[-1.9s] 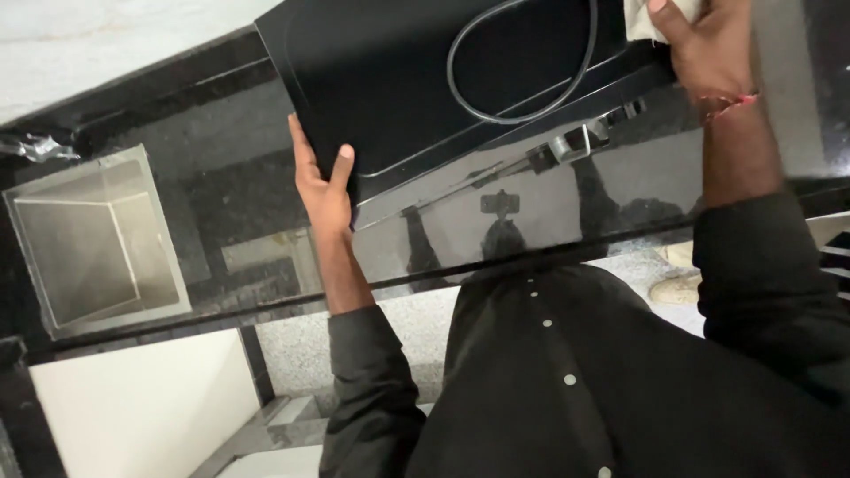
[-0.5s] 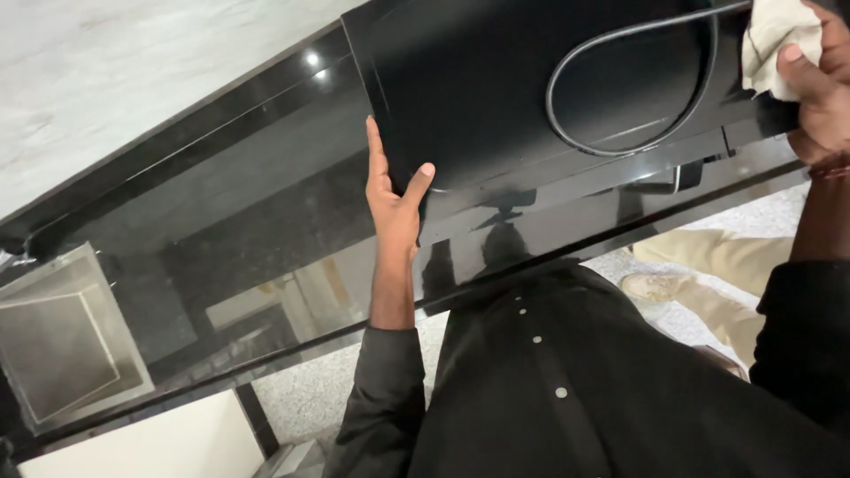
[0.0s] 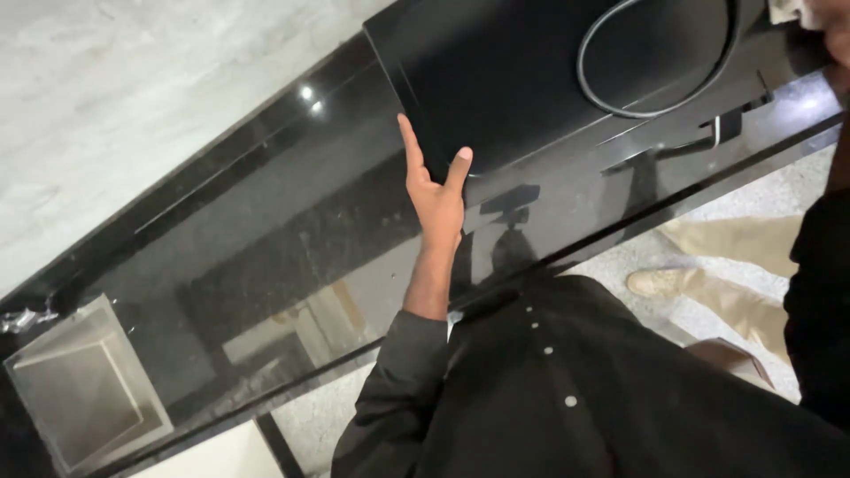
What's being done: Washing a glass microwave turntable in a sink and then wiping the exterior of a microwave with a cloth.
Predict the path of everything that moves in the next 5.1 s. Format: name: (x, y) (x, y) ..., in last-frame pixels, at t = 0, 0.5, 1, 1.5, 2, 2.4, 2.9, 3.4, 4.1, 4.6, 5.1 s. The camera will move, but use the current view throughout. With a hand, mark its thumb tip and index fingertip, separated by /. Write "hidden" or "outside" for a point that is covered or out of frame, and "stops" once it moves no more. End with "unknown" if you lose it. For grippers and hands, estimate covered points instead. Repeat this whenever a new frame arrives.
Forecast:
black microwave: (584, 73) outside stops
white cloth: outside outside outside outside outside outside (533, 72) outside (529, 38) outside (524, 66)
dark grey power cord: (655, 56) (655, 56) outside outside outside hidden hidden hidden hidden hidden hidden
left hand: (468, 149)/(403, 110) (554, 92)/(482, 42) outside outside (519, 81)/(485, 52) (517, 89)/(477, 57) (511, 90)/(494, 60) (540, 0)/outside (474, 71)/(468, 41) (476, 59)/(438, 23) (499, 71)/(450, 44)

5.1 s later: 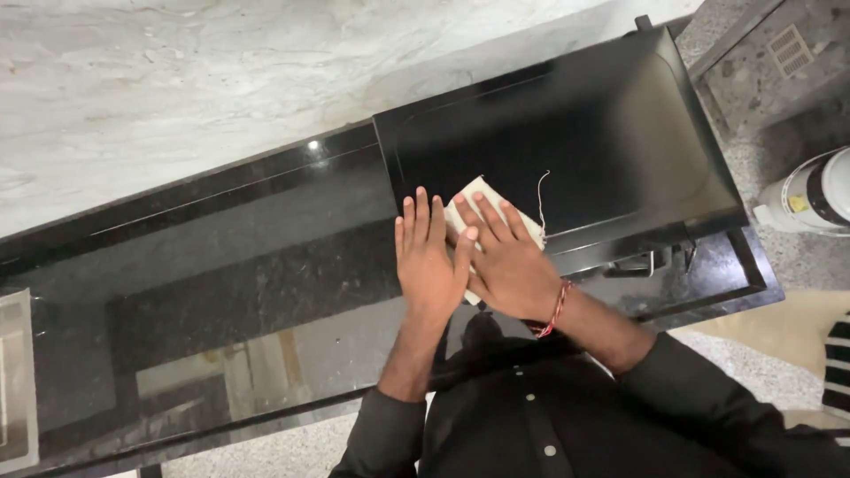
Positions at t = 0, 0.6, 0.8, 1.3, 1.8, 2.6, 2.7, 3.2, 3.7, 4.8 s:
white cloth: (489, 232) (439, 137) (457, 160) (515, 223) (475, 121) (510, 147) (504, 122) (533, 176) (540, 147) (558, 139)
left hand: (469, 229)/(435, 197) (477, 225)/(427, 189) (477, 222)/(427, 188) (482, 222)/(433, 187) (486, 223)/(434, 188) (485, 224)/(432, 187) (487, 226)/(435, 187) (483, 222)/(434, 185) (482, 188)/(442, 154) (482, 190)/(440, 153)
right hand: (460, 267)/(445, 221) (417, 165)/(411, 119) (436, 189)/(429, 143) (492, 247)/(484, 199) (453, 144)/(452, 97) (488, 169)/(486, 122) (480, 143)/(481, 95) (510, 200)/(509, 151) (516, 166)/(516, 118) (530, 160)/(534, 111)

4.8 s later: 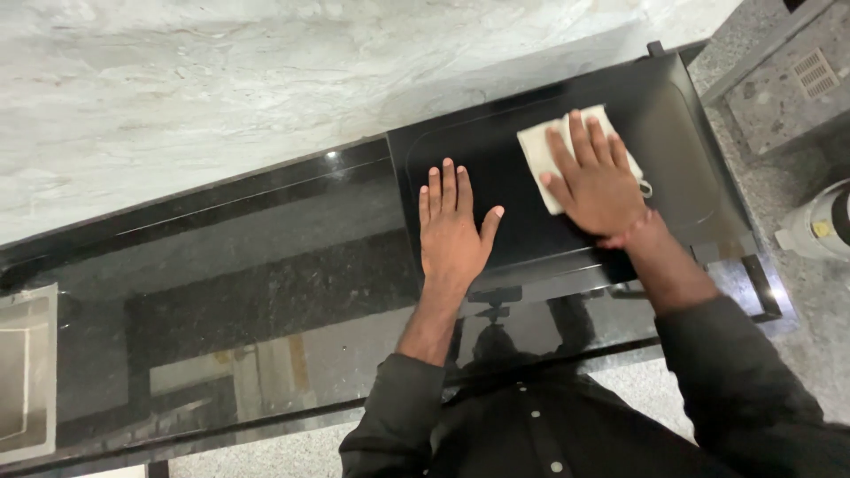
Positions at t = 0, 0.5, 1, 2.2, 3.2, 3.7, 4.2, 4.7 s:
white cloth: (578, 158) (583, 164) (605, 189) (623, 170) (650, 186) (646, 118) (678, 213) (633, 112)
right hand: (548, 178)/(554, 129) (554, 185)/(561, 135) (575, 210)/(580, 160) (590, 190)/(597, 139) (614, 204)/(627, 151) (609, 134)/(624, 86) (640, 231)/(656, 178) (596, 128)/(610, 79)

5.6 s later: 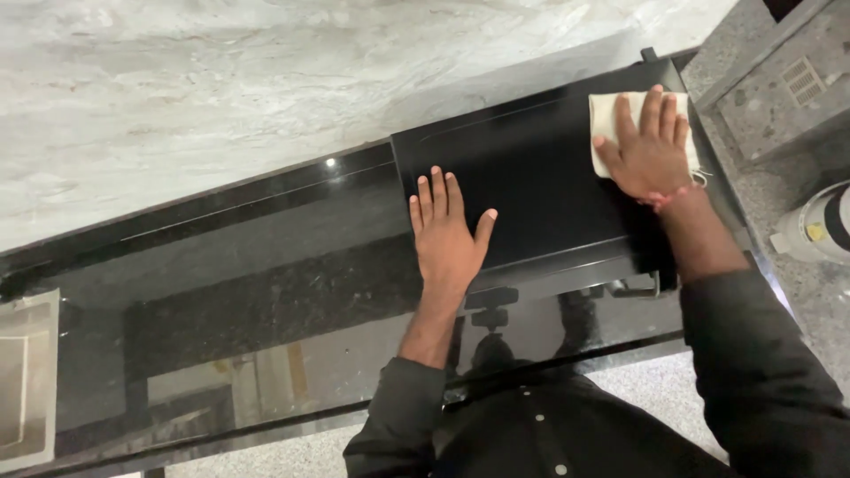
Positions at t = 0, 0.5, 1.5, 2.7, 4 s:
white cloth: (641, 134) (503, 136) (615, 134) (623, 160) (535, 201)
right hand: (596, 141)/(624, 97) (460, 161)/(471, 115) (566, 146)/(581, 103) (573, 174)/(589, 128) (512, 232)/(513, 185)

